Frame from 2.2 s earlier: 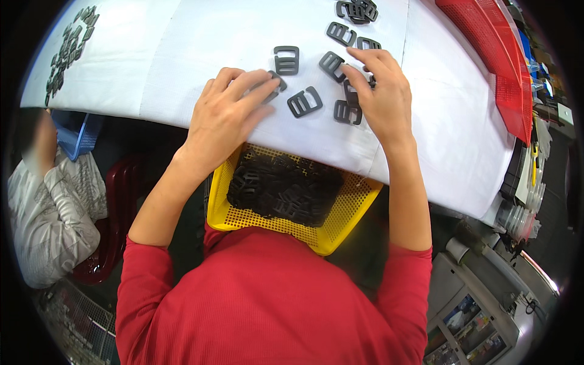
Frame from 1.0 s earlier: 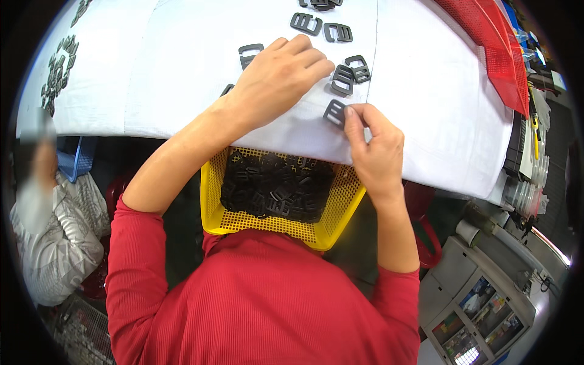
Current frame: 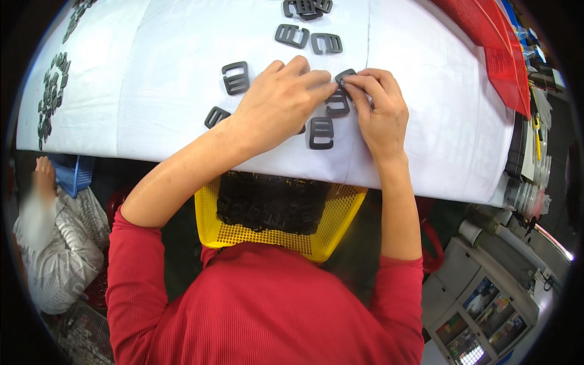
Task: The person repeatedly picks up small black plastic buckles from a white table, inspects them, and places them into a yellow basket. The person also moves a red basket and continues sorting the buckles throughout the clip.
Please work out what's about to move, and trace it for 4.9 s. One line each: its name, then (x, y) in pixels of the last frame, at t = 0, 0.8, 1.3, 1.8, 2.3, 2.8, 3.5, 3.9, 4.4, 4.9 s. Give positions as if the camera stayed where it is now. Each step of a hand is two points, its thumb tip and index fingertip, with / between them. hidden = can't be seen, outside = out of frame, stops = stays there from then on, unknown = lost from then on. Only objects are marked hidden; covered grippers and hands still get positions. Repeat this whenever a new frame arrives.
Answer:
black plastic buckle: (347, 79) (355, 90) (355, 90) (355, 90) (355, 90) (355, 90) (355, 90) (355, 90) (355, 90) (350, 85)
black plastic buckle: hidden (303, 8) (307, 18) (307, 18) (307, 18) (307, 18) (304, 15) (310, 26) stops
black plastic buckle: hidden outside (320, 2) outside hidden hidden hidden hidden hidden hidden
black plastic buckle: hidden outside outside (282, 8) (282, 12) (283, 8) (278, 6) (260, 22) stops
black plastic buckle: (235, 78) (235, 78) (235, 78) (235, 78) (235, 78) (235, 78) (235, 78) (235, 78) (235, 78) (225, 89)
black plastic buckle: (217, 118) (217, 118) (217, 118) (217, 118) (217, 118) (217, 118) (217, 118) (217, 118) (217, 118) (219, 134)
left hand: (304, 99)/(326, 83) (284, 34)/(292, 15) (270, 14)/(275, 1) (271, 27)/(277, 8) (274, 38)/(283, 13) (275, 34)/(284, 10) (281, 21)/(284, 5) outside (216, 74)/(231, 51) (245, 141)/(242, 70)
right hand: (349, 85)/(351, 80) (320, 23)/(320, 13) (332, 18)/(334, 10) outside unknown

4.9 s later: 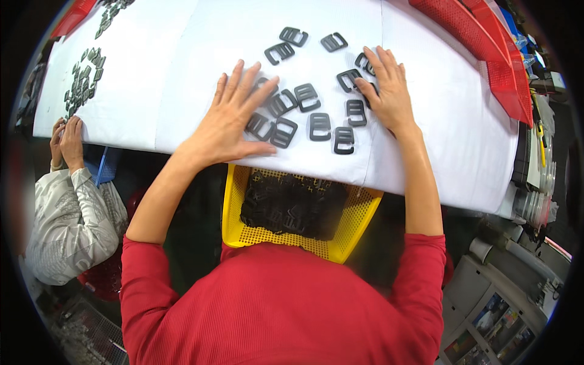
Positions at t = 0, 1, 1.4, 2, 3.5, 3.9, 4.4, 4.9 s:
black plastic buckle: hidden hidden hidden hidden (264, 100) (236, 121) (235, 127) (235, 127)
black plastic buckle: hidden hidden hidden hidden (283, 94) (260, 142) (259, 148) (259, 148)
black plastic buckle: hidden hidden hidden hidden (215, 55) (215, 55) (215, 55) (246, 88)
left hand: (275, 141)/(276, 77) (252, 105)/(252, 68) outside outside (264, 91)/(269, 90) (236, 112)/(233, 96) (219, 63)/(225, 45) (240, 97)/(222, 92)
right hand: (353, 79)/(364, 48) (337, 140)/(327, 119) outside outside (298, 111)/(298, 99) (274, 148)/(278, 129) (290, 97)/(291, 79) (293, 83)/(292, 69)

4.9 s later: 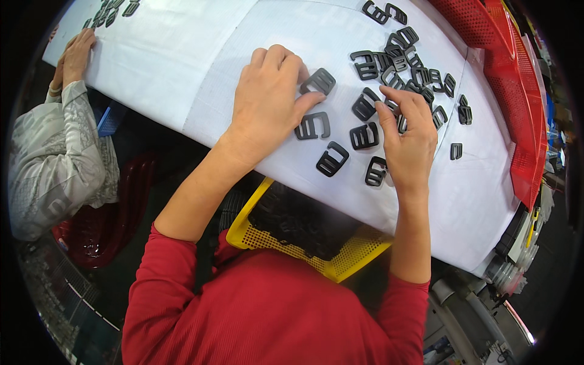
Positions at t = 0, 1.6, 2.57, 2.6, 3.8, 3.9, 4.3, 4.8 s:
black plastic buckle: (318, 83) (262, 96) stops
small black plastic slider: (456, 151) (456, 151) (456, 151) (456, 151) (456, 151) (456, 151) (450, 149) (441, 163)
black plastic buckle: hidden (423, 181) (409, 199) (411, 199) (400, 187) stops
black plastic buckle: (403, 166) (403, 166) (411, 165) (410, 170) (388, 199) stops
black plastic buckle: hidden hidden hidden hidden (427, 142) (419, 146) (414, 152) (361, 132)
left hand: (319, 93)/(301, 77) (394, 167)/(405, 147) (396, 167)/(394, 165) (392, 171)/(394, 169) (416, 138)/(422, 127) (416, 143)/(422, 132) (386, 150)/(403, 150) (356, 96)/(368, 82)
right hand: (380, 106)/(383, 92) (405, 185)/(423, 169) (395, 195)/(404, 186) (396, 195)/(406, 186) (423, 144)/(424, 136) (423, 143)/(421, 140) (441, 152)/(448, 145) (399, 125)/(404, 114)

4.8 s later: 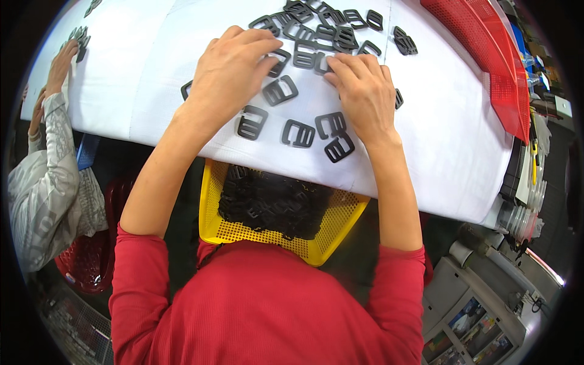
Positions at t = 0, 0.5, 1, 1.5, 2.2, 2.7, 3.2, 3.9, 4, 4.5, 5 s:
black plastic buckle: (222, 100) (222, 100) (231, 98) (228, 99) (245, 114) hidden hidden hidden hidden hidden hidden
black plastic buckle: (251, 122) (251, 122) (251, 122) (251, 122) (249, 141) hidden hidden hidden hidden hidden hidden
black plastic buckle: (187, 90) (194, 87) (202, 84) (197, 90) hidden hidden hidden hidden hidden hidden hidden
black plastic buckle: (280, 90) (280, 90) (282, 92) (279, 107) (276, 113) hidden hidden hidden hidden hidden hidden
left hand: (268, 61)/(276, 43) (227, 70)/(233, 47) (220, 112)/(226, 86) (204, 104)/(193, 72) (261, 134)/(283, 94) (282, 192)/(309, 161) (341, 126)/(363, 93) (306, 166)/(323, 154) (287, 121)/(304, 107) (292, 95)/(309, 78) (357, 93)/(357, 82)
right hand: (330, 75)/(331, 62) (307, 61)/(303, 42) (285, 78)/(281, 64) (309, 87)/(302, 58) (403, 138)/(393, 111) (366, 139)/(363, 113) (385, 113)/(387, 89) (363, 38)/(365, 22) (342, 58)/(342, 39) (383, 90)/(381, 81) (359, 118)/(374, 86)

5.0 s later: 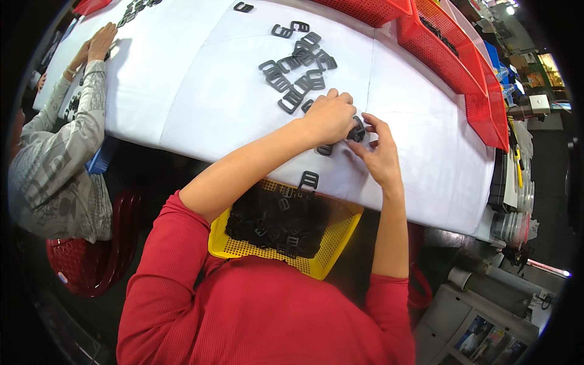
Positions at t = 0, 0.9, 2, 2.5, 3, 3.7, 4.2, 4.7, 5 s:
black plastic buckle: (356, 130) (339, 144) (320, 115) (347, 115) (343, 128) (337, 145) stops
black plastic buckle: hidden hidden hidden (295, 150) (299, 150) (307, 151) stops
black plastic buckle: hidden hidden hidden hidden hidden (287, 85) (265, 90) (243, 100) (243, 100)
left hand: (349, 123)/(348, 114) (263, 114)/(264, 113) (271, 111)/(277, 97) (322, 126)/(330, 107) (293, 162)/(301, 147) (276, 88)/(286, 79) (270, 101)/(273, 84) (259, 104)/(262, 83) (268, 125)/(275, 109)
right hand: (351, 144)/(362, 116) (339, 146)/(343, 133) (313, 113)/(319, 102) (352, 113)/(354, 107) (314, 122)/(319, 115) (331, 117)/(332, 115) (294, 129)/(305, 117) (282, 147)/(300, 113) (290, 138)/(297, 127)

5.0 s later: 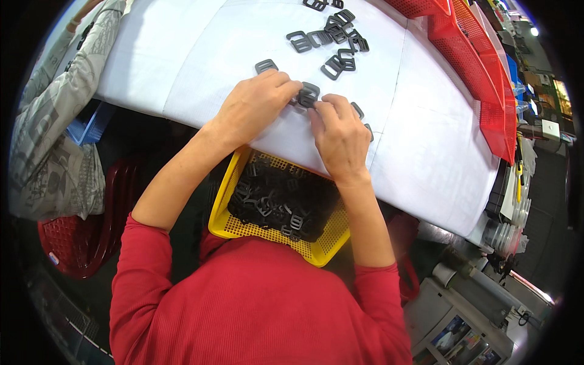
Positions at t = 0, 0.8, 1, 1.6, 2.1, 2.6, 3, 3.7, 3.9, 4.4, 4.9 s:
black plastic buckle: (308, 94) (305, 103) (312, 100) (333, 91) (335, 96) stops
black plastic buckle: (296, 98) (270, 102) (262, 96) (269, 95) (276, 93) stops
left hand: (290, 100)/(299, 84) (252, 114)/(263, 103) (246, 113)/(255, 102) (261, 114)/(268, 99) (299, 130)/(307, 116) (295, 61)/(303, 39) (300, 81)/(314, 54) (324, 46)/(334, 32) (331, 42)/(336, 33) (310, 18)/(316, 8) outside
right hand: (311, 117)/(320, 107) (292, 106)/(303, 82) (279, 114)/(286, 88) (336, 91)/(337, 87) (329, 79)/(329, 68) (353, 80)/(349, 74) (355, 76)/(361, 65) (371, 64)/(367, 60) (356, 36)/(359, 24) (365, 50)/(362, 51) (359, 48)/(359, 37)

